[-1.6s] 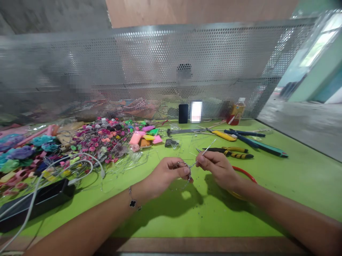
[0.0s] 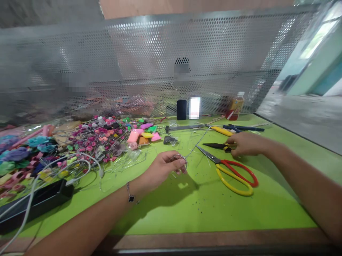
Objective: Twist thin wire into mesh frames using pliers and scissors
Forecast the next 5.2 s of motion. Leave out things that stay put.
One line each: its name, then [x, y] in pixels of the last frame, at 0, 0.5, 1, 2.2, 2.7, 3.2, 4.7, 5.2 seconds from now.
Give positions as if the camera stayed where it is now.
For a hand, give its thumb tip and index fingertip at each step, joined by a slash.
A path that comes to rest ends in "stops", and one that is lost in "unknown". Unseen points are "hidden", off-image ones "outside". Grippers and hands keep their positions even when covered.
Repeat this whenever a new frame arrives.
twisted silver wire frame: [185, 159] [191, 171] [194, 177] [182, 155] [183, 157] [192, 174] [174, 152] [189, 165]
black and yellow pliers: [224, 146] [211, 148] [209, 157] [207, 149] [206, 150] [209, 158] [206, 160] [200, 163]
left hand: [188, 161]/[183, 167] [191, 173]/[188, 177] [193, 180]/[191, 183] [180, 157]/[181, 162] [187, 159]/[181, 166] [192, 175]/[188, 180] [178, 150]/[174, 158] [194, 168]/[188, 169]
right hand: [232, 152]/[229, 149] [212, 150]/[206, 146] [208, 157]/[201, 152] [207, 153]/[206, 153] [206, 155]/[203, 149] [206, 159]/[204, 155] [206, 162]/[207, 155] [196, 147]/[196, 152]

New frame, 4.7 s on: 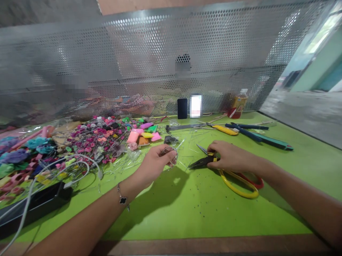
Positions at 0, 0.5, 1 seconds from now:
twisted silver wire frame: [175, 153] [189, 166] [183, 173]
black and yellow pliers: [207, 161] [201, 164] [201, 164]
left hand: [178, 151]/[174, 159] [195, 170]/[189, 171] [190, 175]/[188, 168]
right hand: [207, 163]/[209, 156] [198, 148]/[197, 152] [203, 156]/[203, 162]

